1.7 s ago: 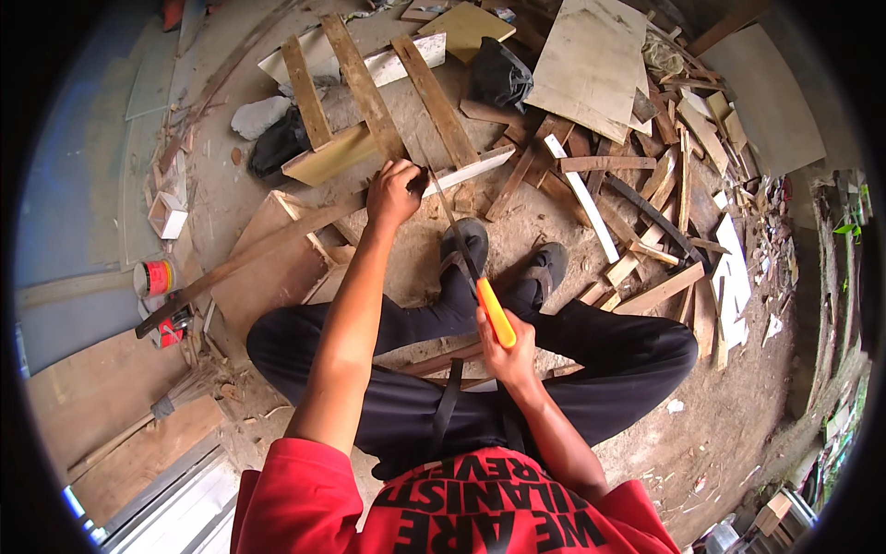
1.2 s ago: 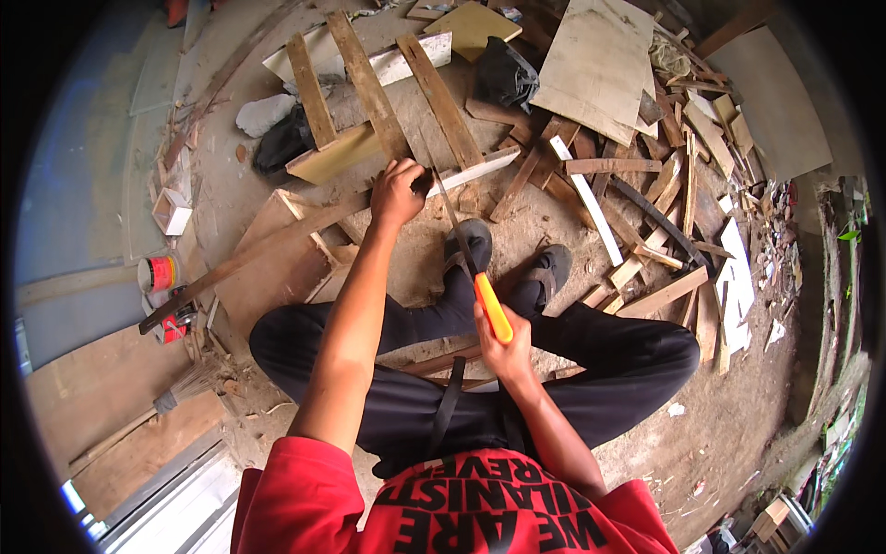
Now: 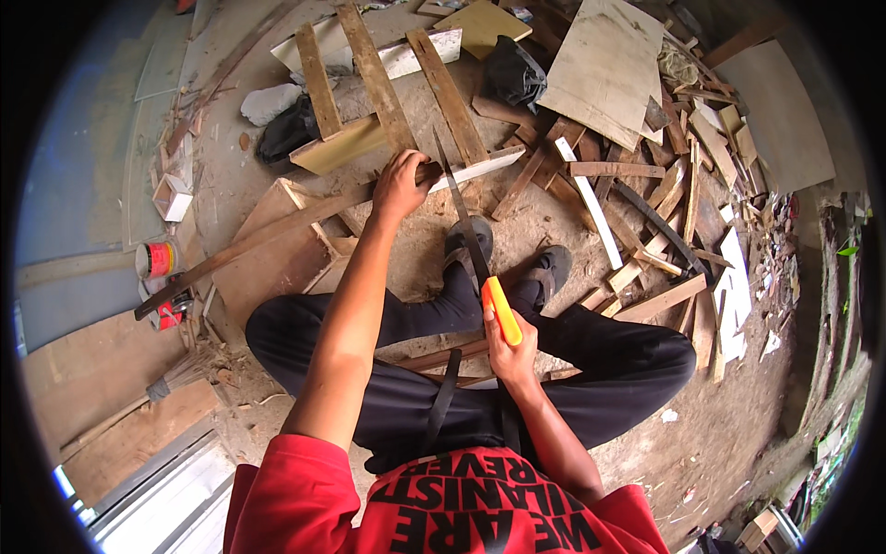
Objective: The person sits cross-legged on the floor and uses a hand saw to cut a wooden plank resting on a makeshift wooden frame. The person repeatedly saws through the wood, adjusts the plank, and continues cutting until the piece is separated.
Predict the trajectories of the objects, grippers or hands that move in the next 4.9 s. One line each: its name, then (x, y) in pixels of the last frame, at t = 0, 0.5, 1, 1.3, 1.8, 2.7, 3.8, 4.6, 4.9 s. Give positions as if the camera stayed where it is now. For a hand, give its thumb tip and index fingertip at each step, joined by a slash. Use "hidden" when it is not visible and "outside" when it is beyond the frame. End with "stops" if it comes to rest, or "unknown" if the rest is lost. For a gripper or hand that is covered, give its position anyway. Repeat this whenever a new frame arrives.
hand saw with orange handle: (480, 263) (480, 266) (480, 269) (480, 267) (478, 247) (473, 240) (490, 285) (475, 257) (468, 208)
right hand: (487, 309)/(493, 323) (486, 314)/(493, 327) (489, 321)/(491, 328) (492, 319)/(491, 322) (488, 296)/(489, 308) (486, 292)/(487, 305) (504, 332)/(501, 342) (486, 304)/(485, 313) (476, 257)/(476, 271)

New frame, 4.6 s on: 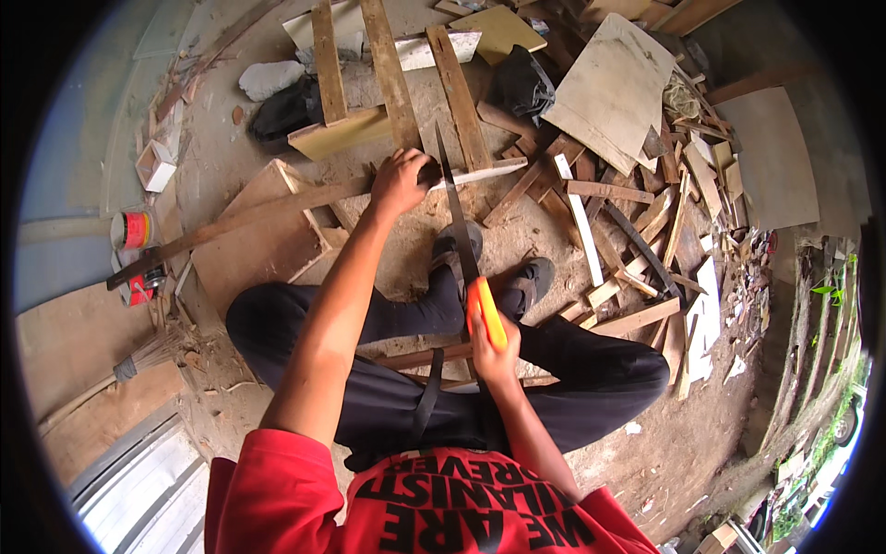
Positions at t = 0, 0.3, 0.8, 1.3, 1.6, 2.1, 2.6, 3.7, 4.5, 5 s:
hand saw with orange handle: (471, 263) (469, 214) (465, 222) (469, 242) (470, 221) (470, 210) (466, 219) (406, 251) (441, 222) (425, 229)
long dark wooden plank: (270, 209) (274, 204) (272, 206) (271, 208) (276, 204) (272, 204) (272, 208) (241, 253) (259, 240) (239, 234)
left hand: (424, 183)/(427, 161) (429, 178)/(430, 158) (428, 181)/(429, 160) (424, 181)/(429, 159) (431, 179)/(431, 159) (430, 181)/(433, 159) (425, 182)/(429, 159) (347, 211)/(321, 192) (398, 195)/(368, 179) (376, 199)/(349, 181)
right hand: (477, 311)/(474, 320) (471, 264)/(469, 277) (471, 272)/(470, 282) (477, 293)/(473, 302) (476, 265)/(474, 283) (476, 257)/(471, 271) (471, 269)/(468, 274) (416, 296)/(422, 306) (446, 262)/(445, 277) (429, 267)/(434, 288)

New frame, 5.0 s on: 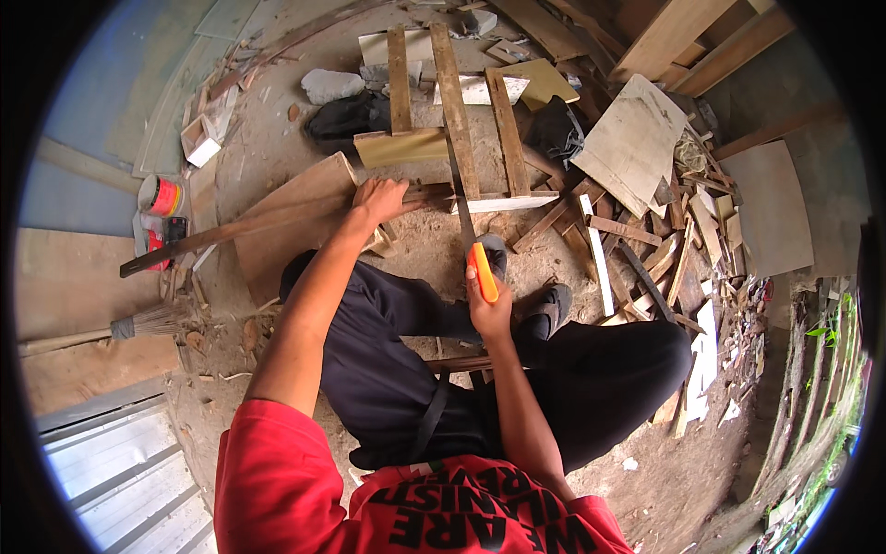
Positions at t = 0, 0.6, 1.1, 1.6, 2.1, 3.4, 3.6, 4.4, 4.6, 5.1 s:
hand saw with orange handle: (471, 235) (458, 234) (479, 251) (479, 267) (508, 270) (518, 270) (532, 260) (554, 263) (572, 267) (576, 167)
long dark wooden plank: (287, 215) (284, 217) (285, 217) (283, 221) (320, 219) (345, 188) (361, 183) (395, 175) (390, 176) (384, 175)
left hand: (424, 208)/(399, 190) (407, 200)/(405, 197) (407, 201)/(406, 198) (407, 203)/(408, 203) (423, 180)/(421, 178) (455, 169)/(432, 166) (479, 168)/(463, 164) (531, 193)/(490, 154) (531, 192)/(485, 147) (530, 192)/(494, 163)
right hand: (471, 270)/(471, 291) (450, 279)/(458, 283) (483, 293)/(483, 315) (486, 319)/(483, 330) (511, 320)/(505, 329) (505, 313)/(506, 329) (521, 301)/(521, 319) (546, 302)/(536, 316) (553, 297)/(545, 310) (548, 203)/(557, 204)

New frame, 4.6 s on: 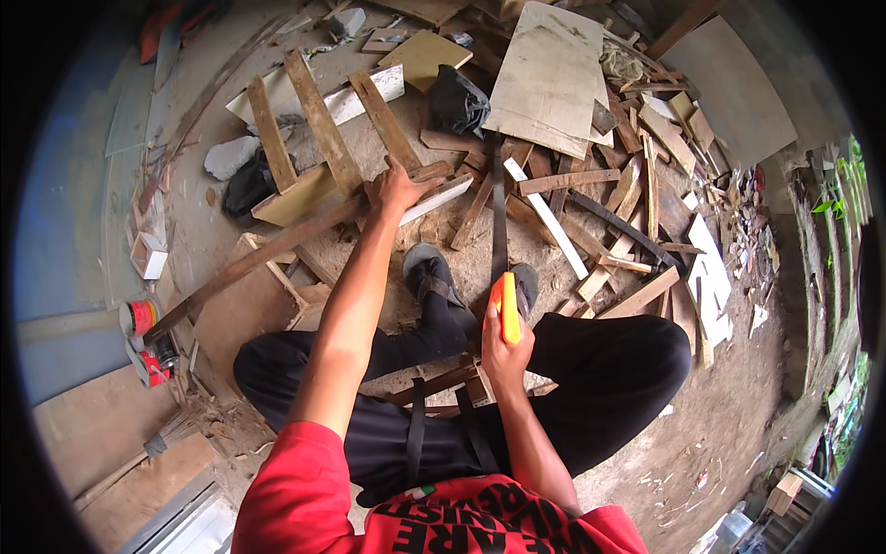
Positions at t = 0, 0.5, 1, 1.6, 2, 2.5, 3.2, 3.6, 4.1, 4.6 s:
hand saw with orange handle: (501, 260) (478, 136) (448, 170) (476, 218) (501, 274) (450, 260) (434, 266) (426, 277) (425, 288) (449, 270)
long dark wooden plank: (298, 234) (291, 236) (279, 253) (286, 253) (288, 246) (280, 251) (275, 280) (251, 274) (255, 271) (270, 265)
three-slat wooden frame: (325, 133) (325, 133) (308, 146) (302, 167) stops
left hand: (443, 184)/(381, 156) (441, 185)/(395, 169) (421, 213)/(371, 185) (434, 242)/(406, 221) (444, 218)/(417, 201) (399, 200)/(355, 167) (381, 218)/(340, 202) (347, 230)/(305, 213) (373, 194)/(354, 209) (380, 195)/(360, 219)
right hand: (489, 304)/(487, 318) (463, 189)/(473, 186) (448, 209)/(457, 211) (474, 254)/(482, 261) (502, 320)/(505, 326) (458, 311)/(466, 320) (439, 314)/(447, 320) (442, 323)/(445, 333) (441, 335)/(444, 344) (466, 318)/(467, 332)

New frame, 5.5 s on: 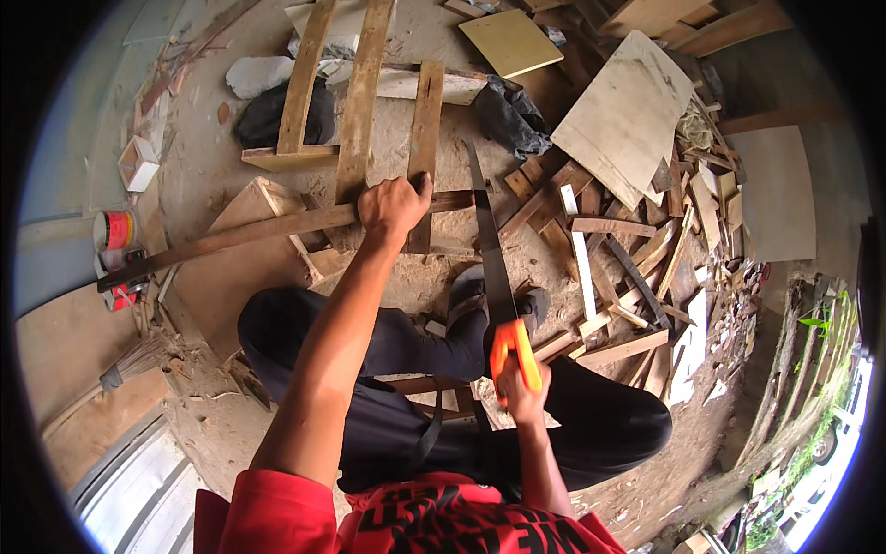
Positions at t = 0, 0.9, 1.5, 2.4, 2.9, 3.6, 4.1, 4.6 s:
hand saw with orange handle: (501, 298) (497, 228) (468, 242) (439, 233) (361, 248) (340, 273) (326, 286) (336, 280)
long dark wooden plank: (288, 224) (294, 216) (267, 213) (253, 270) (225, 297) (206, 320) stops
left hand: (427, 177)/(404, 199) (418, 171)/(404, 196) (404, 179)/(384, 195) (386, 219)/(359, 200) (319, 237)/(305, 213) (277, 254)/(263, 236) (298, 238)/(279, 219) (310, 232)/(301, 215)
right hand: (513, 361)/(507, 369) (504, 280)/(497, 287) (463, 287)/(461, 297) (430, 294)/(431, 293) (364, 297)/(374, 304) (358, 323)/(370, 331) (352, 334)/(363, 339) (360, 333)/(373, 338)

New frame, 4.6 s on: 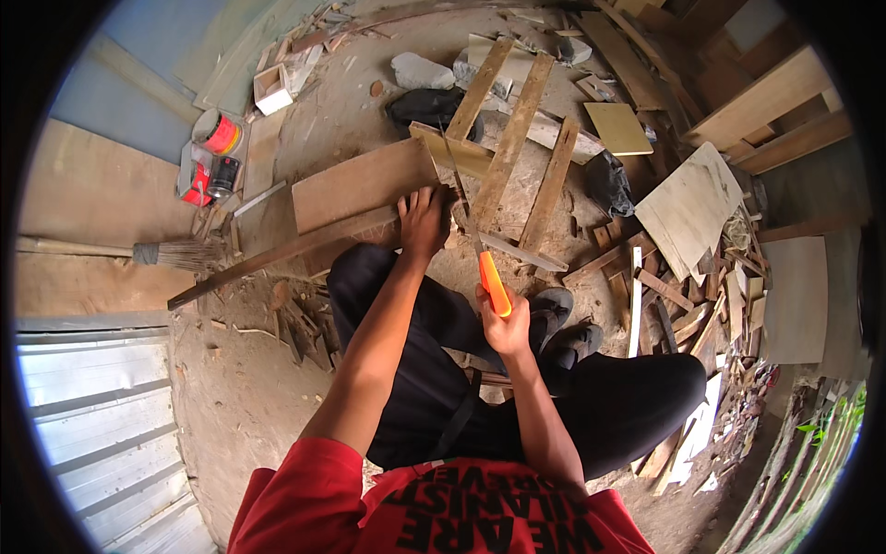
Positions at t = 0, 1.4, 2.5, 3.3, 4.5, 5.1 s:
hand saw with orange handle: (479, 241) (497, 310) (506, 323) (479, 218) (495, 274) (505, 308)
right hand: (481, 290)/(486, 301) (497, 363)/(502, 368) (511, 379)/(510, 377) (484, 269)/(488, 280) (505, 326)/(509, 333) (511, 364)/(511, 363)

